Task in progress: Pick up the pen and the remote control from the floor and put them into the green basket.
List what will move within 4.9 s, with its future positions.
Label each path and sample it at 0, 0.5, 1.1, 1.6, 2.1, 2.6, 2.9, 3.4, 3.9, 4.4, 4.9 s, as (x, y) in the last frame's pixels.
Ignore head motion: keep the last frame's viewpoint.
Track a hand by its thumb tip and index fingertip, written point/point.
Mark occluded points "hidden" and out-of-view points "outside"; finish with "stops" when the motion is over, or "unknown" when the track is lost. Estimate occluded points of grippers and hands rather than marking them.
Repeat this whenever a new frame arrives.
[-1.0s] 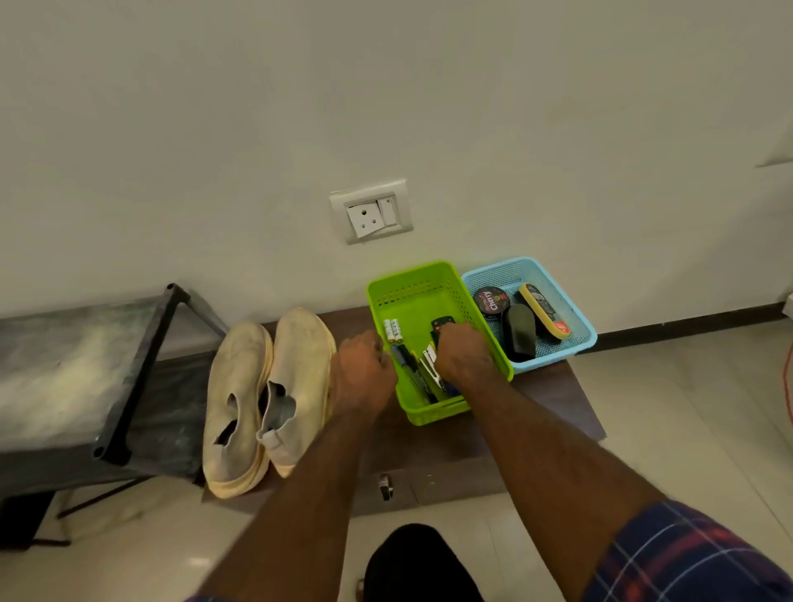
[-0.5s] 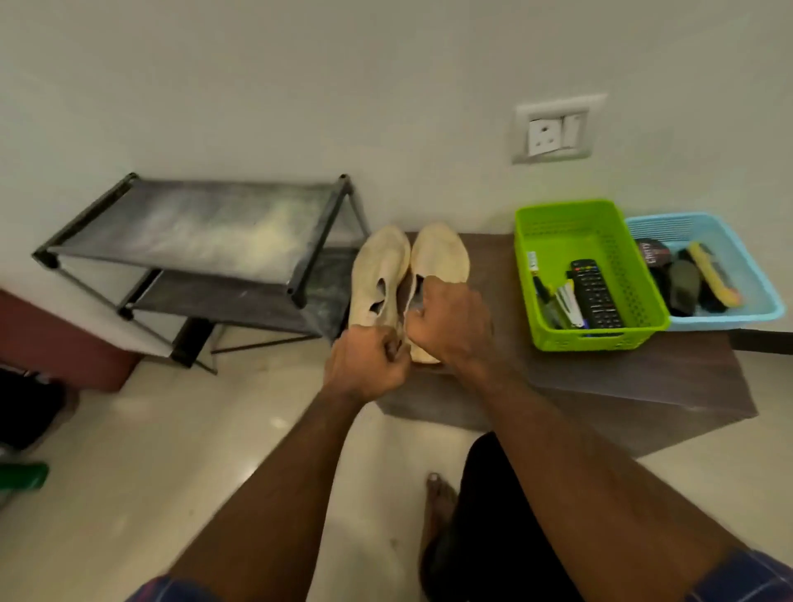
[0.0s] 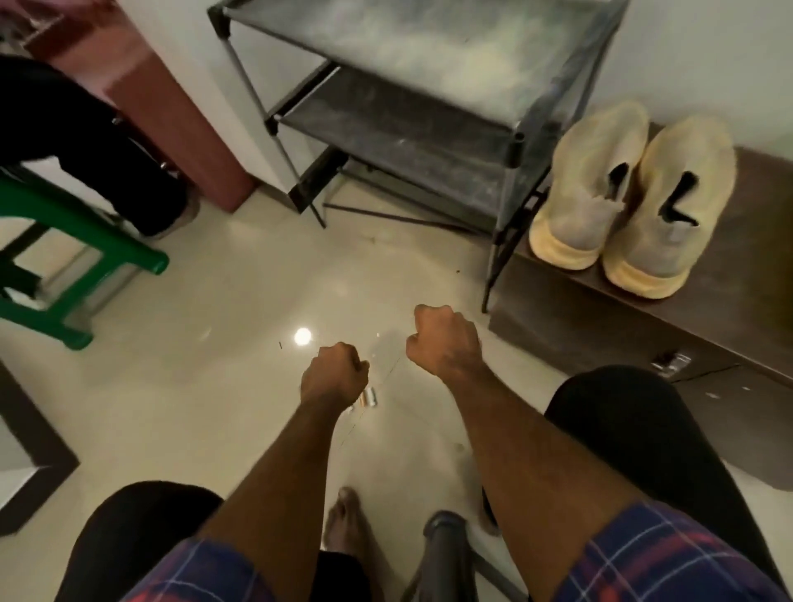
white battery: hidden (342, 391) (346, 397) (345, 399) (348, 403) (360, 381) (401, 312) (772, 228) outside outside outside
white battery: (372, 396) (372, 396) (369, 391) (364, 391) (359, 391) (388, 370) (440, 321) outside outside outside outside
copper-colored battery: (364, 397) (364, 397) (364, 397) (364, 397) (386, 376) (413, 348) (434, 327) outside outside outside outside
left hand: (363, 363)/(356, 374) (350, 397)/(342, 401) (351, 395)/(340, 407) (345, 398)/(341, 407) (347, 400)/(342, 410) (359, 383)/(355, 388) (405, 319)/(398, 325) (786, 260)/(763, 263) outside outside outside
right hand: (419, 337)/(424, 333) (385, 386)/(384, 382) (368, 394)/(373, 383) (375, 391)/(382, 379) (359, 390)/(365, 382) (384, 372)/(385, 372) (436, 328)/(434, 330) outside outside outside outside

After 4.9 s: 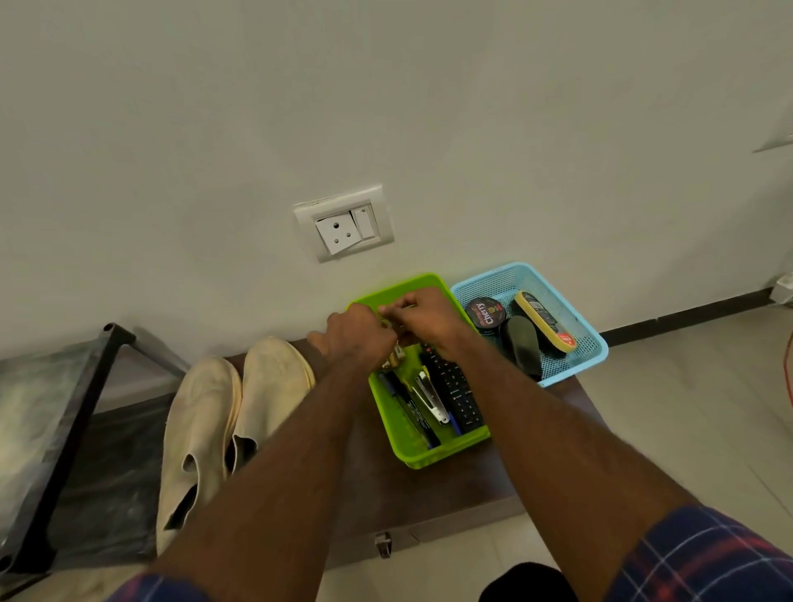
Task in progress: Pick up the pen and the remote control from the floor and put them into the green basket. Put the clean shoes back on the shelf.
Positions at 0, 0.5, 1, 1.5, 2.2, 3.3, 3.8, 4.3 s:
white battery: (385, 334) (396, 339) (407, 344) stops
beige slip-on shoe: (196, 449) (196, 449) (196, 449) (196, 449) (198, 459) outside outside outside
beige slip-on shoe: (270, 403) (270, 403) (270, 403) (270, 403) (276, 428) outside outside outside
left hand: (388, 326)/(376, 331) (371, 337)/(352, 334) (398, 416)/(388, 409) (366, 412)/(359, 417) (195, 555)/(173, 511) outside outside outside
right hand: (383, 311)/(390, 324) (395, 332)/(407, 318) (504, 395)/(498, 374) (436, 404)/(435, 399) (234, 514)/(244, 497) outside outside outside

